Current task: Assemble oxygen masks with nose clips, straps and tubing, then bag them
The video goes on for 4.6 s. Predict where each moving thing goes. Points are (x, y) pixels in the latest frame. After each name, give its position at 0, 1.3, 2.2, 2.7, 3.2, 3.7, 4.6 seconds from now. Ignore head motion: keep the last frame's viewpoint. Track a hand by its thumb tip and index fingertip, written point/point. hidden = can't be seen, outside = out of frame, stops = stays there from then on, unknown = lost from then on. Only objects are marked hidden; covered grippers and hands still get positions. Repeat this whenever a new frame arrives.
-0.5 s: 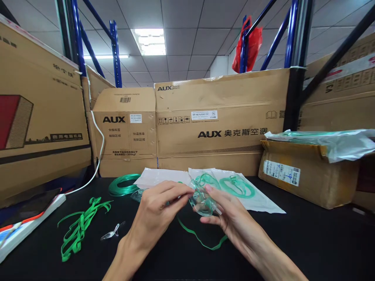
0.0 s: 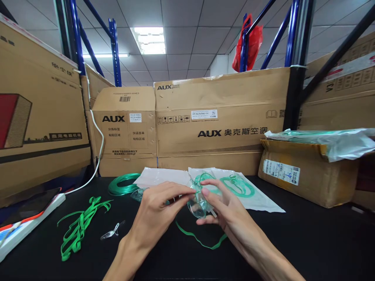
clear oxygen mask: (199, 201) (207, 192) (200, 214) (203, 215) (202, 215) (208, 210) (216, 205)
green elastic strap: (202, 244) (186, 204) (186, 225) (192, 224) (205, 210) (196, 226) (196, 237)
left hand: (190, 196)/(197, 193) (163, 196)/(172, 201) (196, 201)/(193, 218) (201, 206)/(183, 220) (199, 208)/(181, 222) (203, 202)/(199, 221) (192, 204)/(192, 219)
right hand: (202, 186)/(199, 184) (202, 190)/(204, 198) (198, 208)/(192, 213) (218, 196)/(213, 202) (239, 179)/(238, 182) (203, 207)/(200, 189) (213, 200)/(214, 205)

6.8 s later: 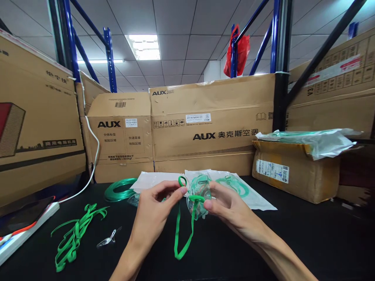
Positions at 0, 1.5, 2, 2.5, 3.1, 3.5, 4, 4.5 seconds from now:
clear oxygen mask: (200, 195) (208, 205) (210, 204) (202, 221) (196, 212) (185, 207) (181, 203) (201, 197)
green elastic strap: (184, 226) (196, 205) (186, 197) (192, 217) (191, 211) (197, 197) (210, 187) (186, 201)
left hand: (186, 188)/(185, 188) (199, 198)/(202, 195) (162, 192)/(159, 200) (207, 216)/(204, 197) (195, 211)/(198, 200) (189, 207)/(191, 197) (186, 204)/(188, 196) (193, 203)/(190, 198)
right hand: (202, 200)/(201, 194) (201, 191)/(197, 195) (208, 190)/(207, 196) (202, 207)/(195, 208) (207, 203)/(202, 206) (229, 188)/(227, 190) (250, 171)/(248, 173) (210, 184)/(209, 175)

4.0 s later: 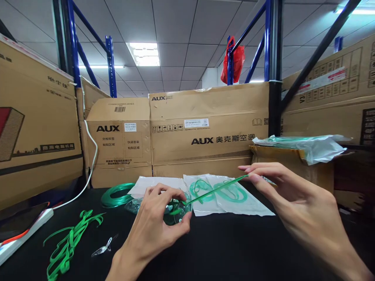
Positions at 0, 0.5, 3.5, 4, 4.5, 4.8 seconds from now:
clear oxygen mask: (179, 209) (199, 203) hidden (241, 236) (233, 221) (228, 210)
green elastic strap: (208, 193) (184, 207) hidden (217, 249) (213, 238) (210, 230)
coiled green oxygen tubing: (118, 193) (118, 193) (118, 143) (178, 223) (182, 249) (181, 250)
left hand: (184, 210)/(186, 202) (191, 208)/(188, 203) (107, 131)/(106, 136) (158, 197)/(159, 195) (159, 229)/(160, 230) (154, 236)/(160, 227)
right hand: (246, 177)/(245, 178) (207, 190)/(207, 180) unknown

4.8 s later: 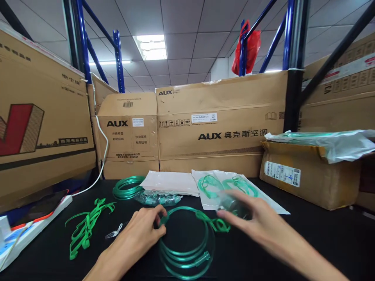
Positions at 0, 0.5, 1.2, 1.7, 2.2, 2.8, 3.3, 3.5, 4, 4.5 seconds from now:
clear oxygen mask: (234, 206) (203, 236) (203, 217) (203, 220) (203, 223) (203, 215) (203, 214) (203, 213) (202, 219) (201, 218)
green elastic strap: (216, 224) (192, 251) (193, 238) (198, 238) (198, 242) (195, 235) (195, 231) (195, 230) (195, 238) (199, 240)
coiled green oxygen tubing: (186, 240) (179, 246) (179, 234) (186, 243) (186, 243) (176, 246) (175, 249) stops
left hand: (161, 225)/(166, 218) (170, 220)/(168, 223) (171, 221)/(175, 216) (182, 220)/(187, 216) (182, 219)/(187, 216) (185, 206)/(189, 206) (183, 206)/(188, 210) (184, 206)/(189, 209) stops
right hand: (217, 211)/(216, 198) (192, 244)/(190, 233) (189, 214)/(194, 213) (195, 224)/(196, 218) (194, 230)/(196, 226) (193, 212)/(204, 224) (195, 212)/(195, 216) (197, 212)/(193, 210) (192, 210)/(202, 224) (194, 211)/(203, 224)

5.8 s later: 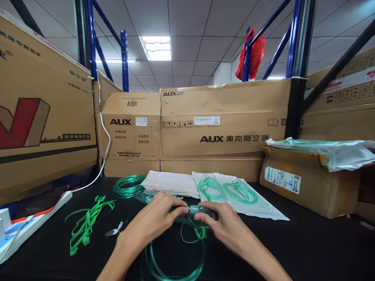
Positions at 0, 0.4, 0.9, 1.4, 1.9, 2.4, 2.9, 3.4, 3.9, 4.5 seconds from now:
clear oxygen mask: (202, 215) (202, 215) (203, 217) (202, 217) (202, 217) (201, 218) (201, 218) (194, 220) (196, 219) (197, 217)
green elastic strap: (196, 233) (197, 232) (198, 235) (200, 240) (196, 254) (195, 255) (198, 252) (190, 247) (191, 242) (194, 233)
coiled green oxygen tubing: (175, 251) (175, 251) (175, 253) (175, 251) (173, 250) (172, 252) (171, 257) (169, 256) (167, 245) (169, 250)
left hand: (186, 210)/(188, 207) (186, 211)/(189, 218) (186, 211)/(192, 213) (190, 210)/(194, 206) (183, 201)/(191, 202) (182, 202)/(191, 205) (185, 204)/(194, 211) (179, 207)/(185, 217) (180, 208)/(184, 220) (185, 217)/(186, 226)
right hand: (196, 212)/(193, 208) (197, 214)/(194, 218) (198, 213)/(198, 221) (197, 211)/(203, 223) (197, 207)/(200, 226) (194, 209)/(203, 228) (198, 210)/(206, 226) (193, 213)/(196, 226) (194, 214)/(193, 221) (201, 219)/(189, 208)

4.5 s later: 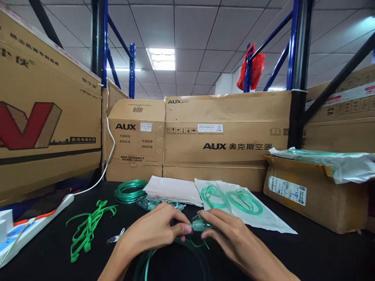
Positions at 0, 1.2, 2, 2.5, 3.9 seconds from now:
green elastic strap: (199, 244) (198, 250) (201, 250) (204, 261) (201, 263)
coiled green oxygen tubing: (173, 261) (170, 271) (172, 270) (175, 269) (172, 272)
left hand: (190, 226)/(190, 236) (187, 225)/(190, 230) (191, 212)/(196, 214) (189, 207)/(195, 214) (192, 212)/(198, 216)
right hand: (206, 229)/(194, 216) (204, 228)/(197, 220) (201, 216)/(208, 234) (207, 208)/(209, 237) (202, 214)/(211, 234)

